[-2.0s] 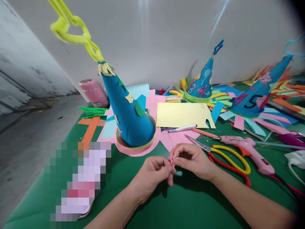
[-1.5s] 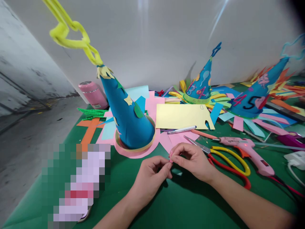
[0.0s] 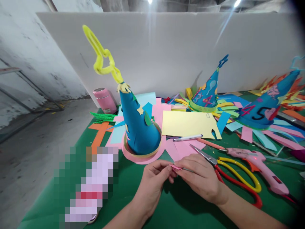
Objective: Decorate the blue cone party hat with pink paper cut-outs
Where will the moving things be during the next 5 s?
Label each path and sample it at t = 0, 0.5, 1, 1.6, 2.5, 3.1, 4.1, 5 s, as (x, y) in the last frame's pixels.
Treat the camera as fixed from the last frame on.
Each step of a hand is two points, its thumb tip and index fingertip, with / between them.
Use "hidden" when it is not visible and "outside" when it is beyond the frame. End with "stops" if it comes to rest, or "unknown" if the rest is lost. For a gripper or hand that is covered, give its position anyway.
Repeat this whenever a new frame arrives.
small pink paper cut-out: (176, 167) (174, 168) (173, 162) (172, 162) (172, 160) (173, 161) (172, 166) (172, 164)
left hand: (175, 167)/(176, 168) (172, 165)/(174, 172) (172, 164)/(174, 163) (172, 166)/(174, 169) (171, 164)/(172, 169) (171, 161)/(169, 171) (175, 167)/(172, 176) (171, 162)/(172, 169)
right hand: (182, 174)/(174, 172) (181, 175)/(173, 174) (178, 165)/(177, 166) (176, 165)/(174, 166) (174, 160)/(173, 164) (182, 150)/(177, 163) (173, 162)/(177, 170) (175, 161)/(179, 169)

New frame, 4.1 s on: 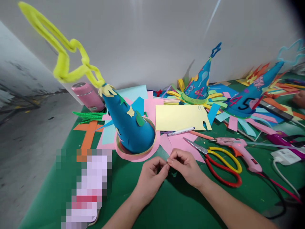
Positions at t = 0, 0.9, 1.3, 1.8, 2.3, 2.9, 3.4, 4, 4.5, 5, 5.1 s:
small pink paper cut-out: (167, 163) (167, 161) (167, 160) (167, 163) (169, 165) (168, 166) (170, 166) (168, 166) (169, 169) stops
scissors with red and yellow handles: (213, 155) (213, 155) (213, 155) (213, 155) (213, 155) (213, 155) (210, 155) (224, 163) (203, 162) (188, 161) (187, 160)
left hand: (171, 164)/(168, 172) (167, 159)/(168, 165) (167, 161)/(167, 166) (169, 163)/(167, 168) (168, 163)/(167, 167) (167, 164)/(166, 166) (169, 163)/(168, 168) (165, 164)/(164, 168) (167, 166)/(165, 173) (170, 169)/(167, 172) (170, 170)/(167, 172)
right hand: (168, 160)/(172, 167) (171, 158)/(174, 165) (169, 160)/(172, 165) (169, 162)/(173, 169) (171, 165)/(175, 174) (181, 162)/(177, 162) (223, 158)/(218, 153) (232, 168)/(226, 161) (186, 177)/(190, 166) (171, 167)/(177, 161) (172, 167)/(178, 160)

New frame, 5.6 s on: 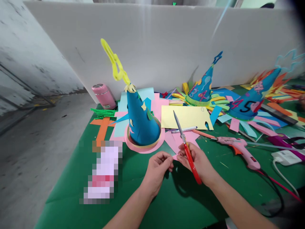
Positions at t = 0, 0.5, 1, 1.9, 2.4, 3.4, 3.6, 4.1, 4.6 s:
small pink paper cut-out: (175, 157) (172, 140) (174, 136) (173, 139) (174, 140) stops
scissors with red and yellow handles: (188, 151) (205, 162) (202, 172) (202, 171) (202, 172) (201, 173) stops
left hand: (174, 158)/(172, 162) (170, 140)/(169, 147) (172, 137)/(172, 142) (176, 142)/(175, 147) (177, 143)/(174, 148) (177, 144)/(173, 149) stops
right hand: (174, 158)/(180, 152) (198, 170)/(196, 160) (197, 180)/(192, 162) (201, 179)/(189, 166) (202, 182)/(189, 174) (202, 178)/(191, 181) (201, 180)/(191, 184) (196, 179)/(196, 189) (200, 179)/(200, 191)

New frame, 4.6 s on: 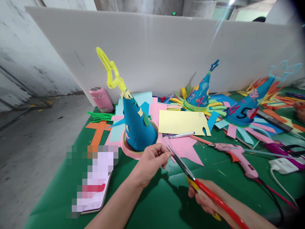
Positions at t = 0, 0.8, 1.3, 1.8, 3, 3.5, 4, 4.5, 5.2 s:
small pink paper cut-out: (170, 150) (171, 152) (172, 154) (172, 157) (169, 155) (170, 158) stops
scissors with red and yellow handles: (199, 185) (200, 186) (201, 187) (205, 181) (206, 161) stops
left hand: (173, 153)/(168, 158) (174, 154)/(168, 159) (175, 155)/(169, 161) (175, 155)/(169, 160) (169, 154)/(169, 160) (172, 161)/(173, 160) (169, 157)/(170, 158) stops
right hand: (197, 190)/(197, 203) (192, 193)/(201, 207) (201, 194)/(208, 208) (196, 184)/(203, 192) (171, 155)/(168, 156) (174, 159)/(171, 160) (173, 161)/(171, 161) (172, 159)/(173, 164) (171, 160)/(171, 163)

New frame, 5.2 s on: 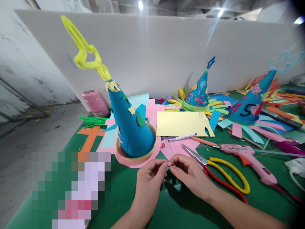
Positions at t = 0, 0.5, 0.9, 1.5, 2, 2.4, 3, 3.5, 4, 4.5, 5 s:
small pink paper cut-out: (169, 164) (170, 166) (167, 166) (172, 166) (171, 171) (171, 171) (171, 166) (171, 167) (168, 168) stops
left hand: (169, 164)/(169, 165) (169, 171)/(172, 174) (167, 163)/(166, 168) (173, 166)/(172, 172) (171, 171)/(171, 176) (169, 172)/(169, 178) (169, 173)/(173, 166) (174, 170)/(174, 167) (167, 163)/(168, 169) (167, 162)/(170, 173) (171, 167)/(169, 174)
right hand: (171, 166)/(171, 170) (170, 165)/(170, 171) (166, 172)/(170, 180) (174, 162)/(175, 168) (173, 167)/(172, 172) (172, 170)/(175, 177) (172, 169)/(176, 171) (172, 167)/(174, 173) (172, 167)/(176, 173) (174, 164)/(178, 172) (176, 159)/(174, 169)

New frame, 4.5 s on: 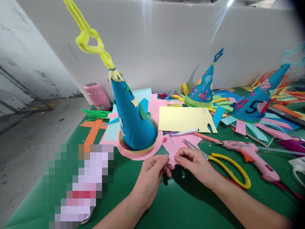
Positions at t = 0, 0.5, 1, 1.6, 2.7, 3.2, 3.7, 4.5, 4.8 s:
small pink paper cut-out: (172, 161) (172, 162) (171, 160) (171, 161) (170, 162) (172, 160) (169, 162) (174, 169) (173, 168)
pink hot glue gun: (251, 151) (251, 151) (251, 151) (251, 151) (251, 151) (251, 151) (251, 151) (251, 149) (263, 149)
left hand: (169, 155)/(172, 166) (173, 160)/(171, 167) (166, 153)/(169, 162) (172, 160)/(169, 167) (170, 157)/(170, 166) (172, 158)/(169, 165) (172, 160)/(170, 168) (176, 168)/(177, 175) (174, 168)/(176, 175)
right hand: (175, 158)/(180, 165) (178, 153)/(175, 162) (176, 157)/(179, 165) (175, 155)/(175, 156) (173, 159)/(176, 166) (178, 151)/(181, 160) (202, 145)/(199, 137) (248, 155)/(250, 151) unknown

